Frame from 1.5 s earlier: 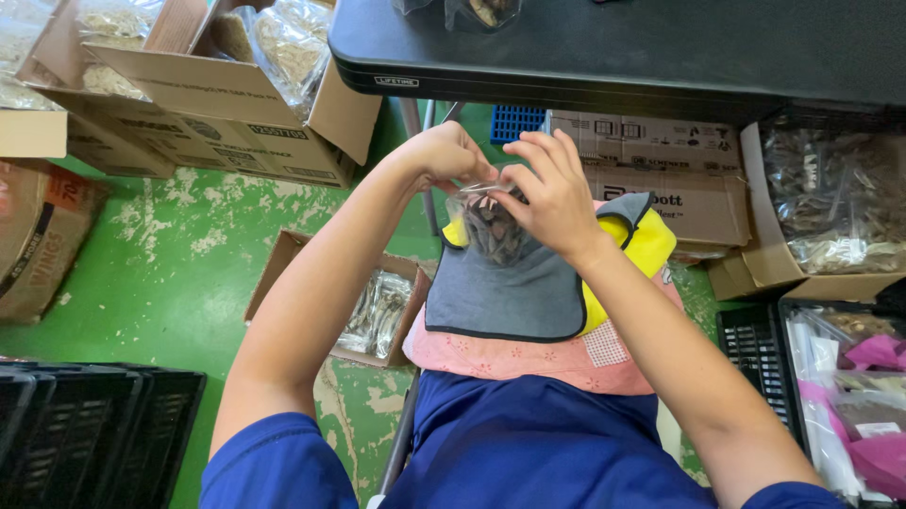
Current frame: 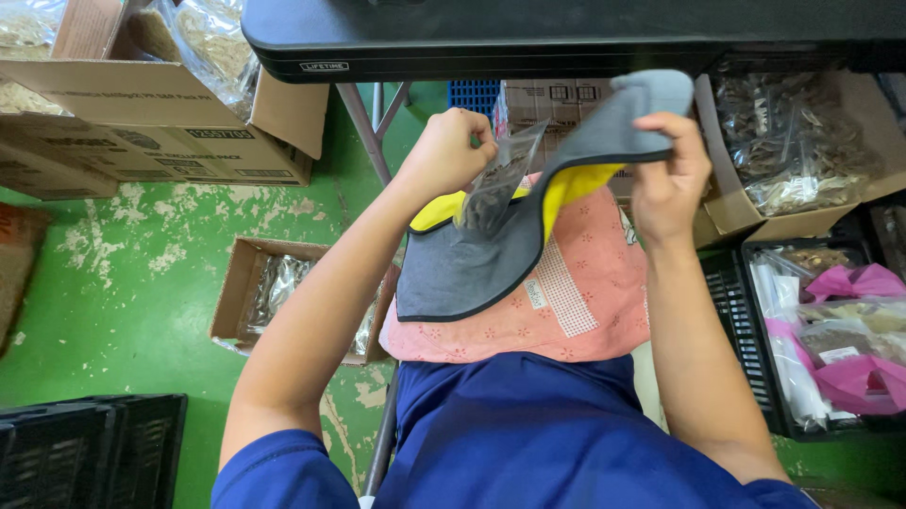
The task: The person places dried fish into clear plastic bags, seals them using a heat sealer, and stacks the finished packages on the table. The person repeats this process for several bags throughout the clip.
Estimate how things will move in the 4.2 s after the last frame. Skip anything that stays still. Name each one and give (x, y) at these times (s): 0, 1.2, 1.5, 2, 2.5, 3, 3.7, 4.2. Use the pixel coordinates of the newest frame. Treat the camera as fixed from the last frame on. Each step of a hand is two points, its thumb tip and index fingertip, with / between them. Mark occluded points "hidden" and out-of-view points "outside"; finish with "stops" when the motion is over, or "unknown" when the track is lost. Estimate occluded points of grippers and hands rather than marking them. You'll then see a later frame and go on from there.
clear zip bag of dried fish: (494, 187) (521, 183) (505, 183) (461, 194) (466, 197) (466, 200) (476, 200) (465, 210)
grey and yellow cloth: (531, 226) (529, 261) (543, 239) (481, 254) (484, 250) (483, 249) (491, 253) (484, 257)
left hand: (489, 148)/(483, 157) (510, 145)/(505, 147) (500, 151)/(493, 156) (466, 127)/(461, 133) (472, 165)/(472, 146) (475, 168)/(472, 148) (471, 168)/(467, 149) (477, 175)/(477, 159)
right hand: (639, 143)/(639, 129) (628, 209)/(624, 205) (681, 170)/(651, 138) (470, 188)/(480, 175) (483, 155)/(493, 121) (482, 157)/(491, 129) (499, 171)/(513, 135) (479, 173)/(489, 127)

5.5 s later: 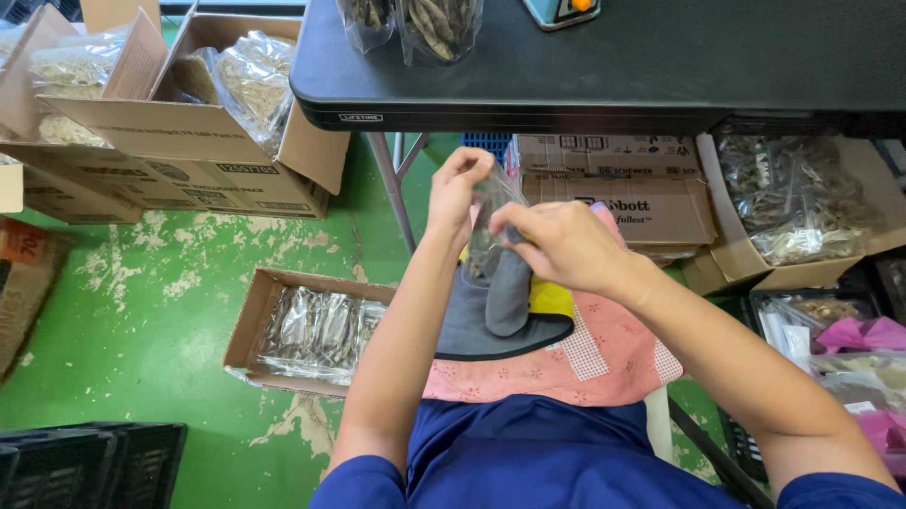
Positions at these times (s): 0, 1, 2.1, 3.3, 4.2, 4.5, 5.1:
clear zip bag of dried fish: (488, 226) hidden (486, 253) (487, 257) hidden hidden (484, 238)
left hand: (488, 163)/(488, 162) (515, 213)/(518, 190) (502, 208)/(506, 200) (496, 202)/(497, 198) (513, 188)/(518, 186) (498, 226)/(499, 211) (484, 210)/(486, 201)
right hand: (508, 248)/(500, 230) (523, 196)/(553, 157) (514, 208)/(519, 166) (503, 220)/(500, 168) (508, 249)/(490, 226) (509, 209)/(526, 172) (520, 213)/(530, 180)

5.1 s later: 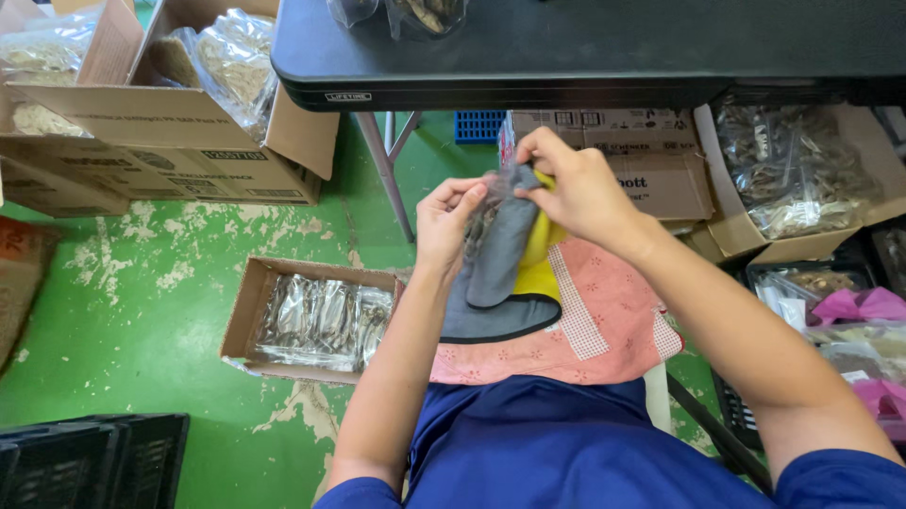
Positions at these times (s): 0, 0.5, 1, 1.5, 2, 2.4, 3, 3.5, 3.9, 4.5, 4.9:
clear zip bag of dried fish: (483, 219) (486, 215) (513, 208) (472, 270) (468, 273) (467, 251) (467, 259) (465, 262) (465, 263) (464, 262) (459, 257)
grey and yellow cloth: (503, 266) (548, 258) (533, 278) stops
left hand: (482, 190)/(484, 180) (439, 176)/(441, 172) (491, 190)/(485, 156) (464, 257)/(438, 210) (467, 317)/(462, 282) (478, 314)/(476, 275) (471, 300)/(477, 245) (477, 296)/(478, 238) stops
right hand: (519, 192)/(529, 158) (689, 211)/(702, 154) (527, 201)/(528, 183) (511, 242)/(508, 247) (433, 249)/(431, 232) (419, 267)/(423, 252) (497, 230)/(501, 208) (512, 256)/(514, 256) (503, 252)/(506, 253) (487, 238)/(490, 236) (473, 227)/(481, 223)

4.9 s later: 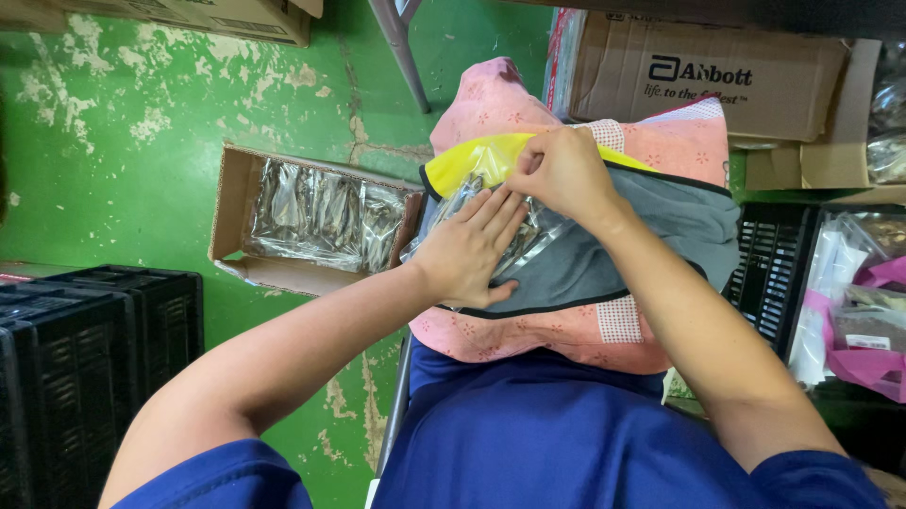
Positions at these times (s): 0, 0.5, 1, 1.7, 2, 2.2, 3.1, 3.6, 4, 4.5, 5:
clear zip bag of dried fish: (488, 223) (488, 230) (501, 259) (673, 135) (735, 52) (833, 14) outside outside outside outside outside
left hand: (513, 286)/(517, 202) (515, 291)/(517, 206) (516, 305)/(518, 231) (456, 173)/(485, 105) (517, 119)/(529, 50) (524, 82)/(563, 29) outside outside outside outside outside
right hand: (514, 177)/(526, 170) (490, 156)/(498, 150) (497, 186)/(511, 179) outside outside outside outside outside outside outside outside

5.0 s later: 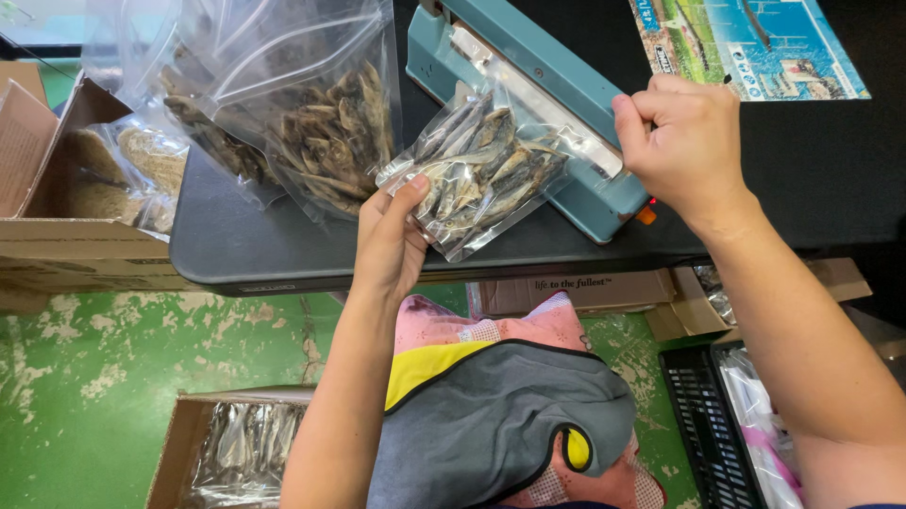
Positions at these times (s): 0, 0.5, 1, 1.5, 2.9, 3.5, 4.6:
clear zip bag of dried fish: (481, 167) (483, 164) (487, 160) (546, 248) outside hidden hidden
teal heat sealer: (531, 113) (531, 111) (537, 102) (569, 141) stops
clear zip bag of dried fish: (323, 127) (323, 127) (323, 127) (323, 127) (323, 127) (376, 257) (417, 406)
left hand: (418, 181)/(431, 167) (416, 181)/(430, 166) (416, 171)/(431, 159) (453, 304)/(451, 229) (551, 214)/(557, 221) (380, 321)/(328, 245) (430, 490)/(441, 406)
right hand: (622, 103)/(634, 128) (622, 103)/(632, 128) (627, 83)/(640, 104) (668, 193)/(656, 173) (622, 207)/(670, 142) (432, 288)/(422, 244) (333, 474)/(350, 441)

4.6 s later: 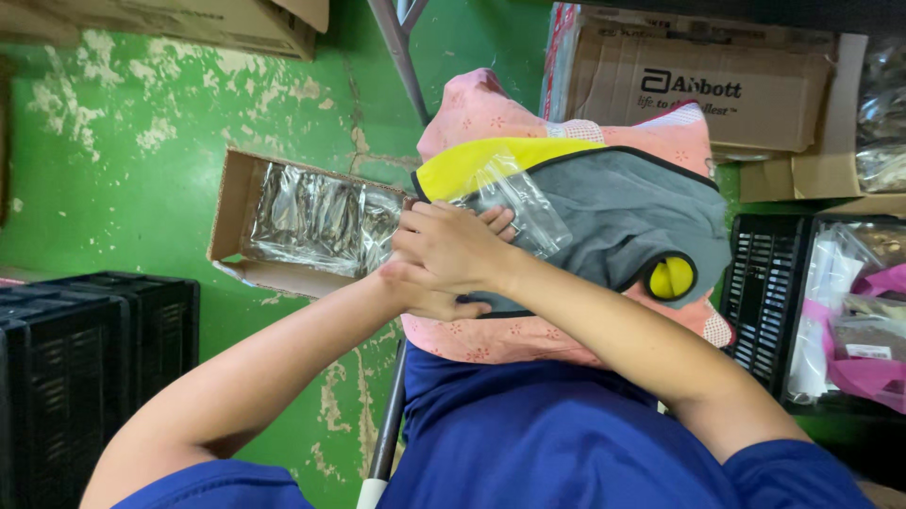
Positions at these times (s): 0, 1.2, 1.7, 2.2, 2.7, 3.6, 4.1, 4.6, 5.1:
clear zip bag of dried fish: (488, 226) (482, 235) (485, 236) (485, 233) (485, 232) (575, 115) outside outside outside
left hand: (493, 312)/(520, 231) (498, 294)/(512, 216) unknown
right hand: (393, 279)/(411, 249) (550, 234)/(548, 232) (539, 213)/(542, 211) (524, 191)/(529, 190) (481, 158)/(491, 153) (732, 14)/(717, 29) unknown

